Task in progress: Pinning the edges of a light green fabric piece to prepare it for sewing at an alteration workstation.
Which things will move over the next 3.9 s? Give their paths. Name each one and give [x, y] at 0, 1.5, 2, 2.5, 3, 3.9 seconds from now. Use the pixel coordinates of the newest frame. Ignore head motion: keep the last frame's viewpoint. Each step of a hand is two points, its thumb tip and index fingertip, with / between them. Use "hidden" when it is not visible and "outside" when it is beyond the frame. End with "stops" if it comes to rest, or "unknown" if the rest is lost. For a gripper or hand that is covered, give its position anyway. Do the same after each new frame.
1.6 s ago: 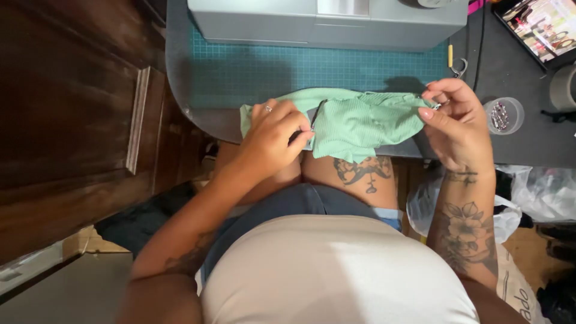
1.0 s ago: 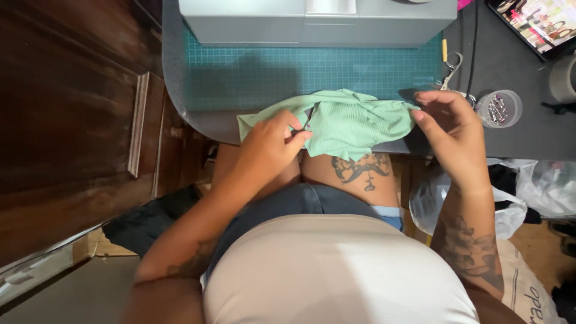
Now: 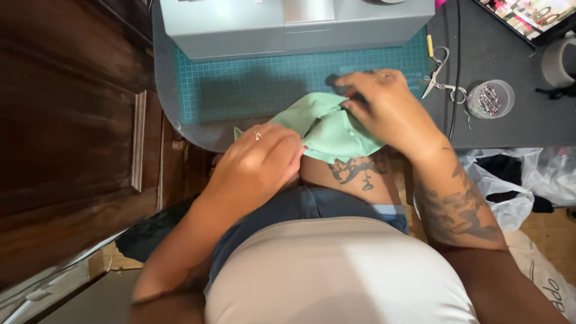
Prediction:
light green ribbed fabric piece: [328, 128] [320, 129] stops
left hand: [299, 147]/[295, 147] [284, 145]/[285, 144] [283, 148]/[282, 144] [280, 136]/[277, 139] [281, 137]/[273, 133] [297, 141]/[294, 131]
right hand: [348, 105]/[338, 84] [318, 136]/[312, 126] [308, 143]/[306, 129] [308, 148]/[313, 133] [317, 131]/[321, 127] [323, 127]/[325, 124]

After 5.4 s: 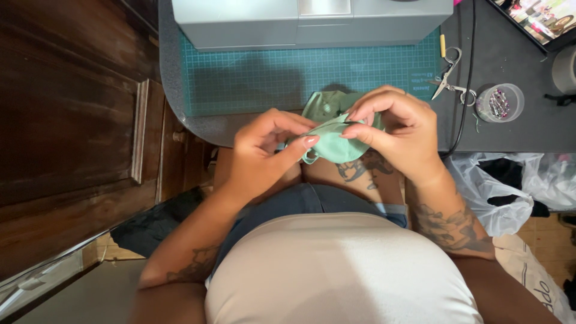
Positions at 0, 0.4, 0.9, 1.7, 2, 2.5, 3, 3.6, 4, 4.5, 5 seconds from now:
light green ribbed fabric piece: [335, 129] [334, 128] [336, 126] [335, 126] [335, 127] [335, 128] [332, 128] [331, 127] [346, 125] [354, 121] [355, 119]
left hand: [315, 140]/[309, 132] [311, 135]/[304, 129] [316, 136]/[308, 132] [317, 137]/[308, 136] [317, 138]/[308, 139] [319, 138]/[311, 139] [326, 144]/[316, 116] [330, 134]/[330, 121] [337, 129]/[337, 119] [321, 107]/[320, 105] [320, 108]/[322, 106]
right hand: [339, 130]/[354, 119] [346, 127]/[359, 115] [331, 128]/[349, 120] [328, 133]/[342, 126] [333, 132]/[349, 126] [335, 126]/[341, 115] [334, 130]/[339, 124] [337, 129]/[346, 122] [345, 126]/[358, 99] [537, 103]/[546, 95] [491, 98]/[491, 96]

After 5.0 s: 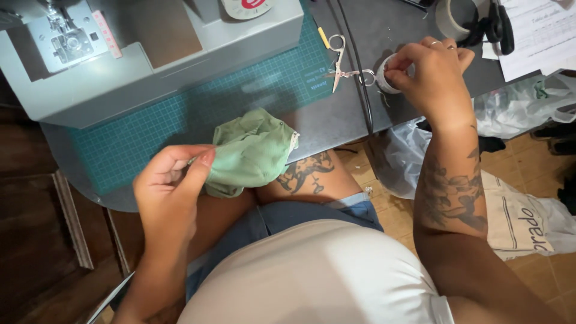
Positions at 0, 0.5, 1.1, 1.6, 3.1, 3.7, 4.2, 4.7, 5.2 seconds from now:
light green ribbed fabric piece: [250, 151] [251, 152] [252, 151] [251, 151] [238, 155] [237, 154] [239, 151] [236, 162] [236, 161]
pink-headed sewing pin: hidden hidden hidden [401, 50] [238, 181] [236, 171] [238, 166] [248, 181] [249, 177]
left hand: [210, 155]/[210, 152] [211, 154]/[211, 151] [213, 156]/[213, 153] [214, 157]/[214, 154] [214, 158]/[211, 151] [223, 162]/[219, 154] [229, 169]/[227, 163] [233, 169]/[230, 162] [231, 170]/[232, 165]
right hand: [390, 73]/[389, 70] [405, 57]/[412, 56] [389, 67]/[391, 61] [407, 50]/[408, 51] [245, 193]/[244, 194] [244, 184]/[240, 181] [242, 182]/[236, 173] [247, 167]/[242, 122] [243, 169]/[246, 167]

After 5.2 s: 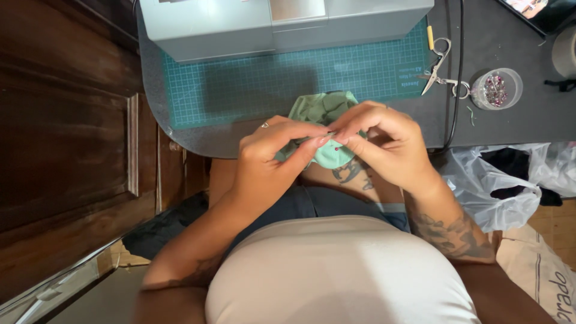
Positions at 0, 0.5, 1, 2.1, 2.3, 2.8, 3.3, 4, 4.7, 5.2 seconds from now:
pink-headed sewing pin: [336, 148] hidden hidden hidden hidden hidden hidden hidden hidden [315, 165]
left hand: [321, 135]/[326, 131] [322, 135]/[326, 128] [320, 133]/[318, 125] [315, 132]/[312, 118] [317, 129]/[312, 116] [317, 126]/[312, 113] [338, 176]/[349, 178] [332, 149]/[328, 136] [336, 159]/[333, 153] [338, 159]/[330, 151]
right hand: [330, 138]/[333, 138] [321, 156]/[329, 136] [331, 148]/[335, 136] [347, 132]/[357, 129] [349, 132]/[358, 129] [356, 122]/[368, 121] [369, 159]/[371, 162] [354, 143]/[370, 140] [355, 146]/[379, 165] [358, 148]/[383, 153]

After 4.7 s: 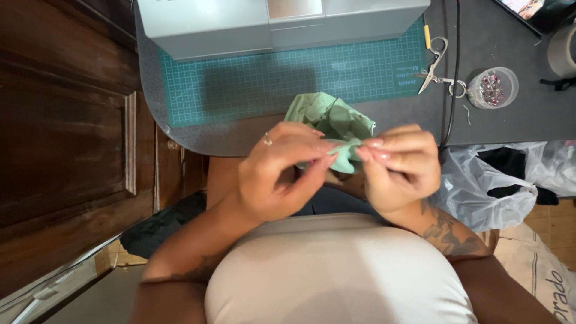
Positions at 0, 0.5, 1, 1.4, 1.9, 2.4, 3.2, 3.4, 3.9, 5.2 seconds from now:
light green ribbed fabric piece: [331, 129] [329, 129] [328, 130] [329, 135] [319, 134] [316, 103] [308, 111] [306, 110] [311, 112] [312, 114]
red-headed sewing pin: [357, 148] [353, 148] [349, 149] [350, 150] [322, 133] [294, 72] hidden hidden hidden hidden
left hand: [333, 156]/[330, 150] [335, 156]/[327, 148] [334, 156]/[321, 139] [315, 148]/[298, 122] [294, 118]/[273, 84] [254, 71]/[232, 47] [239, 118]/[251, 109] [258, 128]/[264, 110] [281, 125]/[274, 120] [277, 129]/[273, 120]
right hand: [353, 144]/[376, 163] [356, 146]/[380, 151] [357, 149]/[363, 148] [352, 160]/[361, 115] [331, 157]/[327, 113] [329, 76]/[336, 54] [342, 99]/[347, 70] [336, 93]/[337, 69] [340, 114]/[359, 85] [361, 118]/[365, 92]

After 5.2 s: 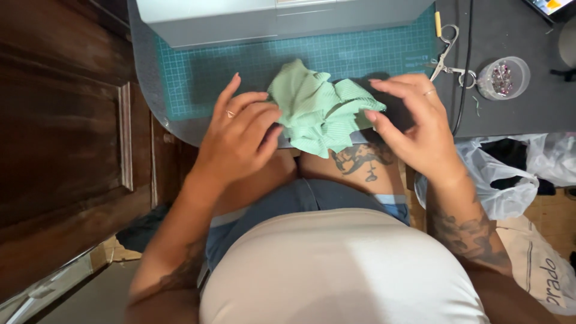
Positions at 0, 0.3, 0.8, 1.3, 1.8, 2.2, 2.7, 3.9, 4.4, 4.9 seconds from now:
light green ribbed fabric piece: [320, 108] [319, 108] [335, 108] [339, 103] [348, 103] [349, 101] [342, 43] [316, 91] [310, 95] [320, 68]
left hand: [283, 123]/[280, 114] [281, 116]/[282, 114] [310, 131]/[294, 106] [313, 123]/[301, 121] [312, 113]/[302, 116] [291, 86]/[281, 83] [209, 3]/outside [259, 119]/[238, 83] [254, 125]/[253, 115] [239, 74]/[242, 76]
right hand: [371, 112]/[376, 84] [360, 107]/[362, 87] [392, 80]/[401, 76] [405, 71]/[417, 67] [411, 68]/[422, 63] [408, 70]/[424, 51] unknown

